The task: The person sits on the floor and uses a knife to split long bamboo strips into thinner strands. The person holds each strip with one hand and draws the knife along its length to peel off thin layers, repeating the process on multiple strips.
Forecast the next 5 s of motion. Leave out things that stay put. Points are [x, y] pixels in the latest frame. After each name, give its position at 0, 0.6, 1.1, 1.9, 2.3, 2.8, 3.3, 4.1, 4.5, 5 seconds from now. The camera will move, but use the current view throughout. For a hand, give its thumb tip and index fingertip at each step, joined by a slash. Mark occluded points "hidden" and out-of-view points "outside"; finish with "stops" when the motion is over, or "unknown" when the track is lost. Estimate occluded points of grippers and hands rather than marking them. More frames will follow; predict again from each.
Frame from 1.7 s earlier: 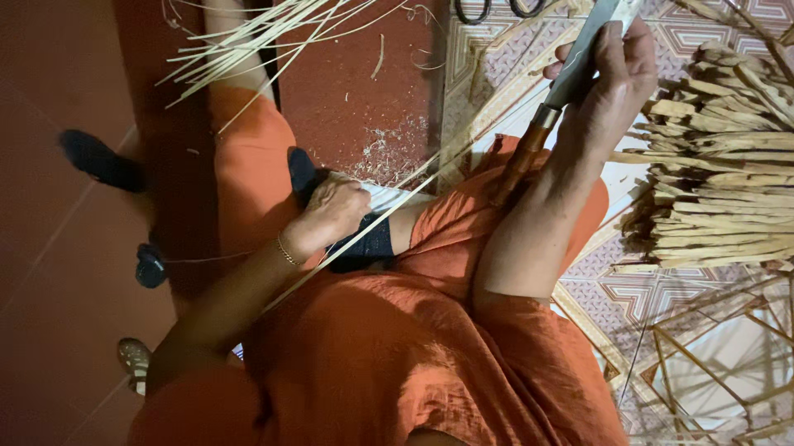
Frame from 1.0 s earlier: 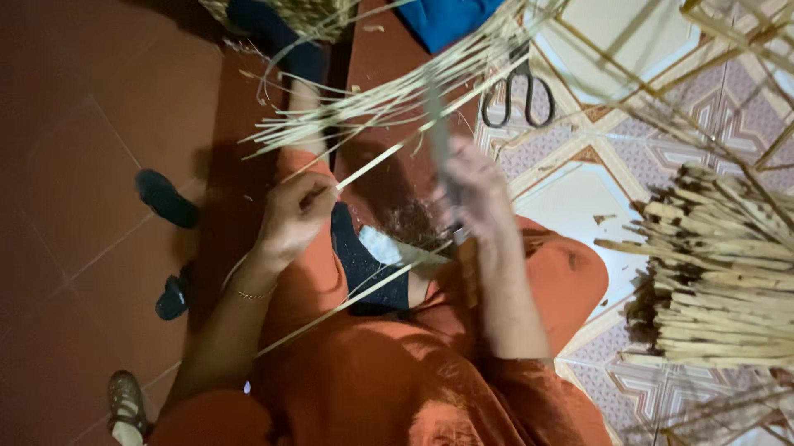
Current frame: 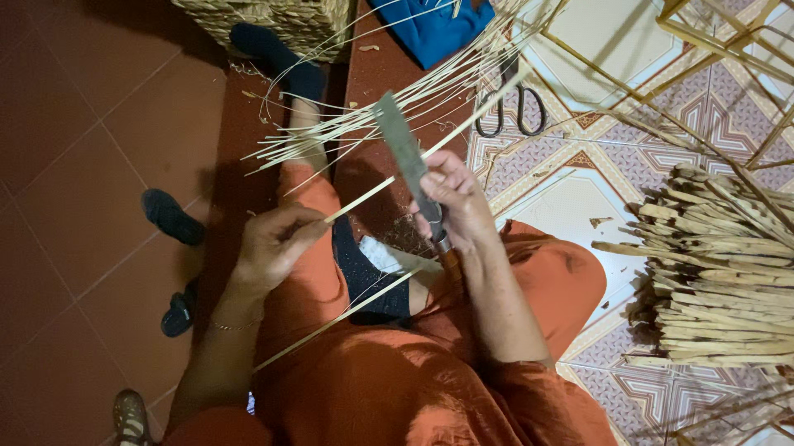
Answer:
broad knife with wooden handle: [416, 180] [352, 219] [386, 195] [441, 166] [364, 202] [409, 174] [439, 186] [405, 193] [439, 178] [352, 222]
long pale bamboo strip: [372, 193] [371, 195] [357, 212] [319, 241] [297, 250] [284, 259] [287, 243] [200, 221] [201, 128] [398, 166]
left hand: [323, 228]/[325, 226] [346, 219]/[346, 214] [332, 235]/[333, 238] [299, 254]/[301, 260] [333, 231]/[334, 227] [323, 239]/[326, 243] [328, 218]/[330, 215] [255, 205]/[273, 195] [280, 215]/[273, 199] [344, 218]/[344, 217]
right hand: [418, 181]/[416, 169] [369, 219]/[362, 208] [402, 199]/[398, 186] [449, 173]/[454, 156] [386, 206]/[388, 194] [422, 185]/[424, 171] [446, 176]/[433, 153] [410, 181]/[400, 159] [438, 170]/[424, 136] [372, 220]/[356, 200]

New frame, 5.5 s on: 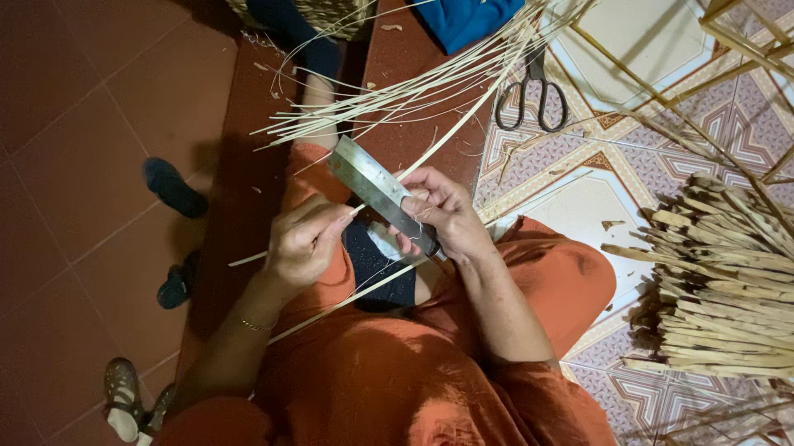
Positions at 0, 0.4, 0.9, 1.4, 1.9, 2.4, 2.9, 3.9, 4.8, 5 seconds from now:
broad knife with wooden handle: [387, 201] [416, 181] [396, 183] [382, 200] [392, 190] [434, 167] [454, 151] [451, 161] [416, 178] [392, 191]
long pale bamboo strip: [412, 170] [394, 188] [412, 167] [404, 180] [405, 177] [381, 191] [354, 200] [289, 242] [327, 213] [339, 212]
left hand: [345, 215]/[348, 208] [320, 227]/[324, 224] [338, 213]/[342, 205] [354, 208]/[351, 207] [333, 223]/[330, 223] [300, 233]/[296, 234] [274, 241]/[273, 240] [321, 230]/[320, 232] [347, 194]/[353, 193] [365, 201]/[370, 200]
right hand: [406, 200]/[395, 183] [432, 183]/[427, 171] [414, 189]/[411, 174] [399, 203]/[394, 188] [413, 196]/[408, 181] [451, 174]/[453, 160] [467, 165]/[472, 150] [468, 164]/[468, 151] [434, 180]/[428, 147] [409, 191]/[402, 181]

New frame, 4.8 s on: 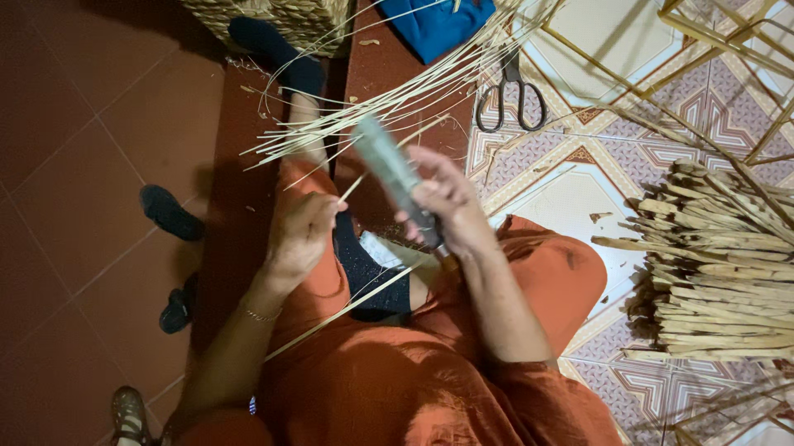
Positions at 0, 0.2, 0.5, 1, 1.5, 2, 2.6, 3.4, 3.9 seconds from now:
broad knife with wooden handle: [401, 186] [379, 200] [440, 152] [357, 208] [361, 210] [361, 213] [406, 185] [436, 167] [512, 143]
long pale bamboo strip: [316, 225] [328, 224] [346, 205] [335, 215] [336, 228] [334, 231] [329, 251] [295, 274] [276, 248]
left hand: [334, 206]/[340, 204] [353, 211]/[358, 210] [337, 214]/[335, 211] [348, 214]/[349, 212] [351, 225]/[353, 222] [343, 230]/[342, 228] [321, 256]/[322, 258] [287, 282]/[289, 281] [271, 256]/[274, 257]
right hand: [417, 187]/[410, 155] [394, 198]/[387, 189] [445, 159]/[446, 149] [375, 207]/[368, 201] [386, 205]/[380, 202] [381, 214]/[378, 205] [423, 188]/[423, 179] [456, 173]/[457, 167] [512, 146]/[514, 143]

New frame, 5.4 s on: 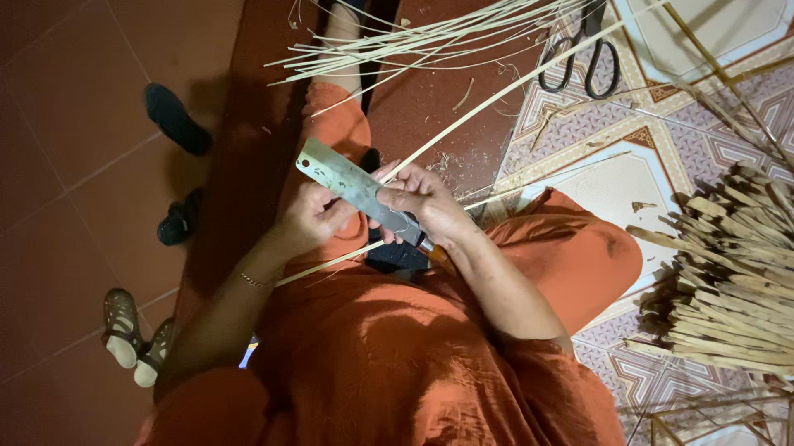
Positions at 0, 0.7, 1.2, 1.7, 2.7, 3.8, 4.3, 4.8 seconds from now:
broad knife with wooden handle: [363, 196] [359, 192] [374, 184] [391, 177] [524, 122] [469, 177] [489, 159] [535, 173]
long pale bamboo strip: [447, 131] [448, 115] [431, 138] [435, 151] [360, 190] [173, 112] [211, 132] [256, 132]
left hand: [357, 201]/[361, 206] [345, 209]/[346, 213] [339, 224]/[344, 232] [332, 247]/[334, 252] [282, 270]/[288, 272] [292, 149]/[302, 149] [335, 156]/[346, 155] [413, 206]/[410, 208]
right hand: [381, 192]/[374, 185] [383, 194]/[377, 186] [399, 183]/[395, 174] [415, 180]/[413, 173] [527, 114]/[523, 86] [466, 165]/[452, 130] [456, 182]/[445, 172] [473, 188]/[465, 197]

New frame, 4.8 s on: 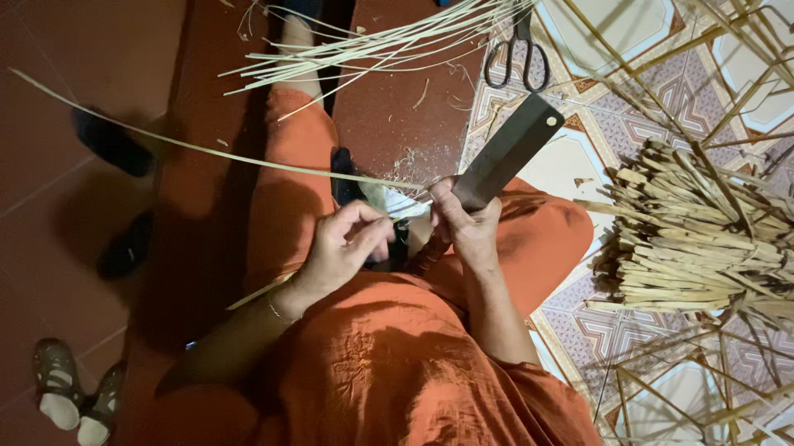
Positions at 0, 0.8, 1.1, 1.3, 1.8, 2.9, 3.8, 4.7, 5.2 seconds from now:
broad knife with wooden handle: [494, 167] [496, 167] [510, 166] [504, 163] [480, 184] [453, 113] [456, 170] [447, 204] [444, 209]
long pale bamboo strip: [217, 154] [285, 206] [298, 217] [299, 217] [289, 216] [266, 218] [209, 139] [229, 108] [240, 108]
left hand: [385, 211]/[382, 213] [428, 228]/[422, 209] [442, 259]/[434, 224] [437, 249]/[433, 222] [412, 257]/[411, 231] [408, 212]/[399, 190] [405, 177]/[405, 165] [413, 193]/[415, 184] [416, 201]/[414, 193]
right hand: [439, 188]/[433, 197] [483, 176]/[459, 158] [494, 170]/[472, 144] [475, 181]/[460, 155] [500, 154]/[502, 144] [449, 132]/[435, 120] [484, 168]/[421, 161] [483, 217]/[421, 226] [481, 223]/[421, 226]

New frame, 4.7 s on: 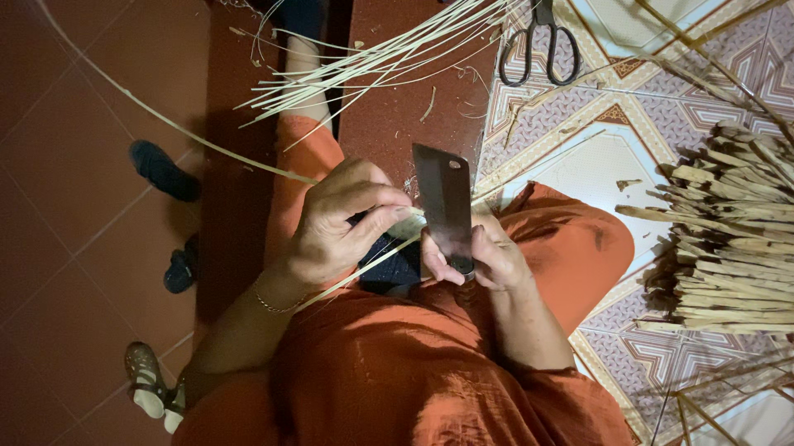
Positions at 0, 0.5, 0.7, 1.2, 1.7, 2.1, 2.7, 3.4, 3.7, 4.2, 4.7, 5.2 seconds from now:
broad knife with wooden handle: [449, 217] [445, 221] [445, 222] [437, 230] [452, 226] [453, 220] [425, 227] [438, 213] [423, 210] [359, 377] [478, 390] [627, 406]
long pale bamboo strip: [205, 142] [215, 141] [228, 143] [220, 134] [225, 167] [262, 202] [271, 208] [282, 224] [279, 227] [254, 248] [271, 271] [274, 270]
left hand: [406, 209]/[405, 202] [409, 217]/[405, 210] [410, 221]/[405, 214] [412, 230]/[407, 226] [384, 219]/[387, 210] [387, 227]/[391, 221] [397, 235]/[398, 230] [386, 228]/[388, 226] [380, 233]/[382, 227] [359, 356]/[361, 347] [377, 431]/[380, 403] [362, 339]/[361, 319]
right hand: [485, 232]/[425, 239] [484, 238]/[424, 239] [483, 241]/[422, 225] [473, 252]/[427, 231] [483, 243]/[415, 223] [482, 241]/[413, 222] [456, 243]/[401, 215] [462, 235]/[390, 225] [457, 229]/[391, 223] [469, 374]/[444, 383] [484, 433]/[478, 429] [508, 386]/[502, 382]

